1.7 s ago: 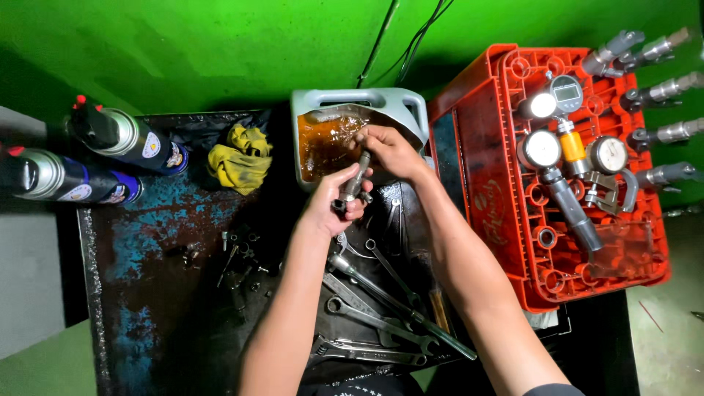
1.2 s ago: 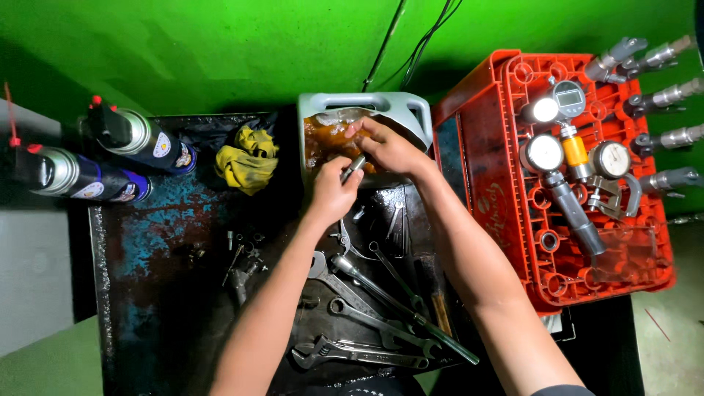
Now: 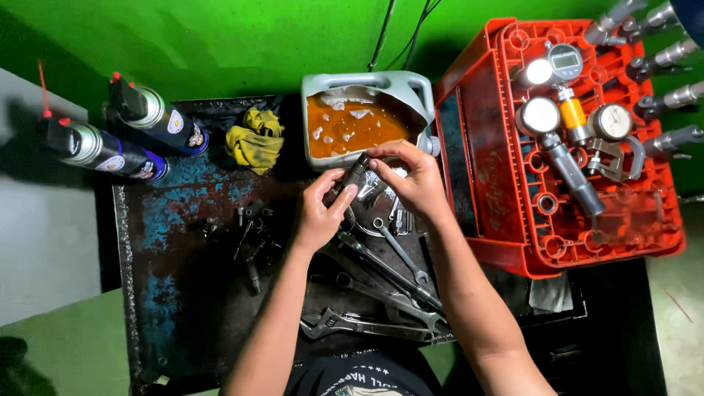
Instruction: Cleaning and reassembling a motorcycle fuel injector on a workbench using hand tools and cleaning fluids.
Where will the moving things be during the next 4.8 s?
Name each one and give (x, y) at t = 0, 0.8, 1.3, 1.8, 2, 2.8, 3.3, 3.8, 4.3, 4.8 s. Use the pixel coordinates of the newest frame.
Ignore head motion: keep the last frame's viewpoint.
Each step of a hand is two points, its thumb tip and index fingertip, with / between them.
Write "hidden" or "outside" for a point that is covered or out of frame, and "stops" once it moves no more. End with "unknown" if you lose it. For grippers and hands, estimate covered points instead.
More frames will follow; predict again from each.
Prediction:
metal fuel injector body: (350, 178) (278, 299) (234, 310) (262, 316) (268, 314) (282, 316) (290, 311) stops
adjustable wrench: (365, 327) (365, 327) (365, 327) (362, 322) (347, 321) (350, 329) (358, 331) stops
large open-end wrench: (366, 279) (366, 279) (366, 279) (366, 279) (366, 279) (366, 279) (366, 279) (366, 279) (354, 267) (368, 271)
long combination wrench: (388, 300) (388, 300) (388, 300) (388, 300) (388, 300) (388, 300) (388, 300) (379, 305) (362, 321) (362, 321)
injector solenoid cap with connector: hidden (254, 307) (210, 289) (262, 287) (267, 285) (278, 288) (290, 293) (296, 294) stops
left hand: (353, 186)/(349, 175) (217, 285)/(267, 278) (216, 294)/(235, 292) (251, 296)/(267, 299) (257, 294)/(274, 295) (272, 297)/(275, 301) (298, 312)/(286, 289) (303, 310)/(289, 290) (303, 312)/(293, 294) (303, 315)/(293, 295)
right hand: (370, 166)/(370, 154) (310, 277)/(313, 275) (253, 336)/(262, 323) (348, 337)/(346, 322) (336, 337)/(331, 324) (319, 342)/(322, 331) (308, 341)/(310, 329) (359, 305)/(365, 293) (374, 296)/(373, 274) (383, 294)/(382, 281)

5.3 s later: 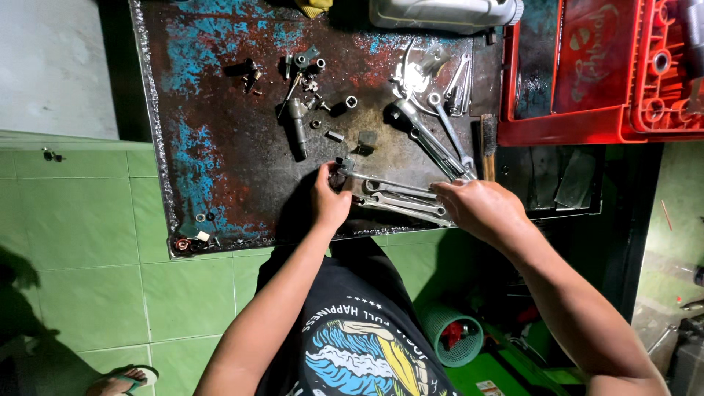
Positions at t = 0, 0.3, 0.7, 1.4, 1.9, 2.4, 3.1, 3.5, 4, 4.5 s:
metal fuel injector body: (338, 180) (339, 179) (339, 180) (338, 177) (339, 185) (352, 183) (385, 172) (325, 156) (234, 171) (242, 166)
large open-end wrench: (407, 188) (417, 185) (406, 189) (403, 188) (404, 195) (424, 176) stops
injector solenoid cap with connector: (342, 167) (343, 167) (343, 168) (342, 166) (340, 175) (355, 170) hidden hidden (264, 149) (267, 156)
left hand: (353, 181)/(341, 164) (353, 179)/(339, 165) (351, 185)/(339, 167) (350, 181)/(335, 167) (353, 186)/(343, 173) (365, 184)/(356, 174) (398, 168)/(392, 156) (332, 150)/(331, 158) (247, 154)/(253, 170) (258, 132)/(261, 160)
right hand: (447, 198)/(437, 197) (451, 207)/(455, 194) (450, 202)/(443, 195) (436, 198)/(428, 191) (439, 209)/(426, 197) (435, 200)/(436, 185) (428, 146)/(416, 169) (339, 138)/(346, 158) (250, 167)/(254, 138) (258, 162)/(267, 122)

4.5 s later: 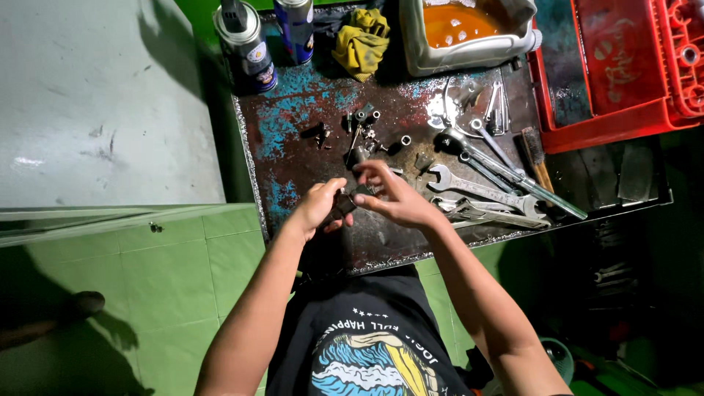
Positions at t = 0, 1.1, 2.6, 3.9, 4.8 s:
left hand: (346, 179)/(350, 202) (333, 181)/(337, 193) (348, 194)/(342, 199) (346, 193)/(339, 201) (344, 196)/(337, 206)
right hand: (356, 202)/(355, 170) (344, 166)/(349, 188) (349, 173)/(350, 188) (342, 172)/(346, 187) (341, 173)/(346, 188)

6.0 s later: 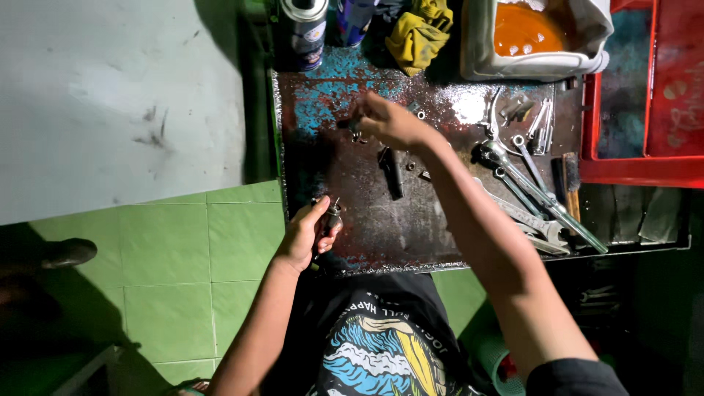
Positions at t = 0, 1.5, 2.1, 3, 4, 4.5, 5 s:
metal fuel injector body: (328, 222) (330, 209) (325, 201) (332, 189) (368, 210) (370, 210) (373, 207)
injector solenoid cap with connector: (361, 117) (345, 109) stops
left hand: (328, 198)/(339, 213) (332, 189)/(340, 199) (327, 183)/(332, 192) (334, 183)/(343, 183) (378, 222)/(385, 206) (380, 232)/(391, 212) (378, 219)/(379, 199)
right hand: (358, 127)/(352, 114) (339, 197)/(340, 188) (335, 188)/(336, 185) (369, 186)/(368, 138) (370, 231)/(405, 173) (377, 237)/(390, 175) (376, 232)/(406, 223)

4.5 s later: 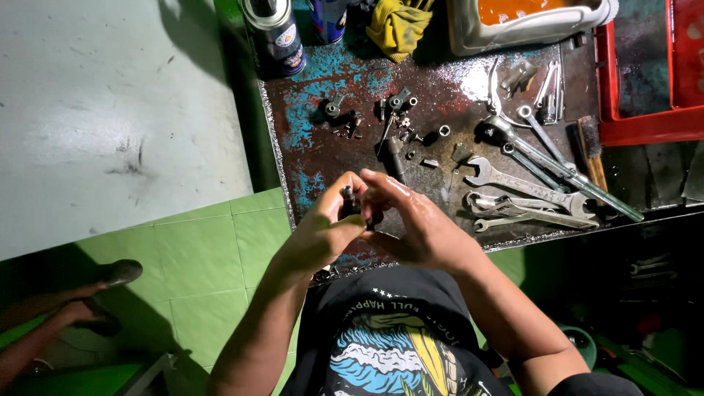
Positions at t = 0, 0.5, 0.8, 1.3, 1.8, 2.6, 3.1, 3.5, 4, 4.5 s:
metal fuel injector body: (354, 209) (353, 206) (355, 203) (346, 199) (337, 200) (327, 175) (329, 168) (327, 164) (312, 177) (316, 169)
small three-lobed metal valve plate: hidden hidden hidden hidden hidden hidden (344, 168) (341, 161) (338, 154) (335, 146)
left hand: (367, 229)/(376, 208) (359, 218)/(359, 197) (356, 214)/(357, 194) (354, 208)/(352, 193) (347, 207)/(342, 199) (324, 163)/(326, 167) (333, 167)/(330, 167) (330, 168)/(328, 168) (305, 174)/(314, 164) (314, 177)/(324, 162)
right hand: (363, 236)/(363, 173) (360, 231)/(383, 219) (363, 224)/(373, 211) (362, 223)/(373, 196) (356, 205)/(364, 183) (338, 147)/(347, 142) (339, 177)/(337, 167) (337, 177)/(340, 165) (338, 151)/(340, 143) (332, 175)/(326, 164)

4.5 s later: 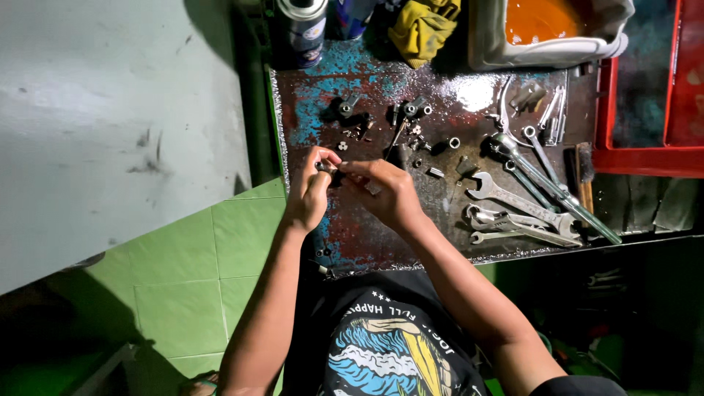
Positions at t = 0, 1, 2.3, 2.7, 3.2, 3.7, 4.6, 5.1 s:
metal fuel injector body: (329, 171) (334, 200) (453, 189) (508, 178) (559, 178) (552, 180) (445, 196) (380, 203)
thin metal pick: hidden hidden hidden (559, 170) (609, 178) (599, 175) (472, 189) (463, 172)
left hand: (326, 179)/(337, 164) (329, 199)/(341, 189) (471, 194)/(460, 179) (531, 178)/(513, 167) (564, 182)/(565, 164) (561, 176)/(557, 169) (454, 199)/(457, 176) (393, 204)/(392, 192)
right hand: (347, 180)/(344, 168) (371, 216)/(378, 205) (483, 188)/(481, 181) (542, 169)/(542, 165) (568, 183)/(575, 178) (563, 178)/(565, 174) (465, 192)/(467, 190) (460, 184)/(461, 174)

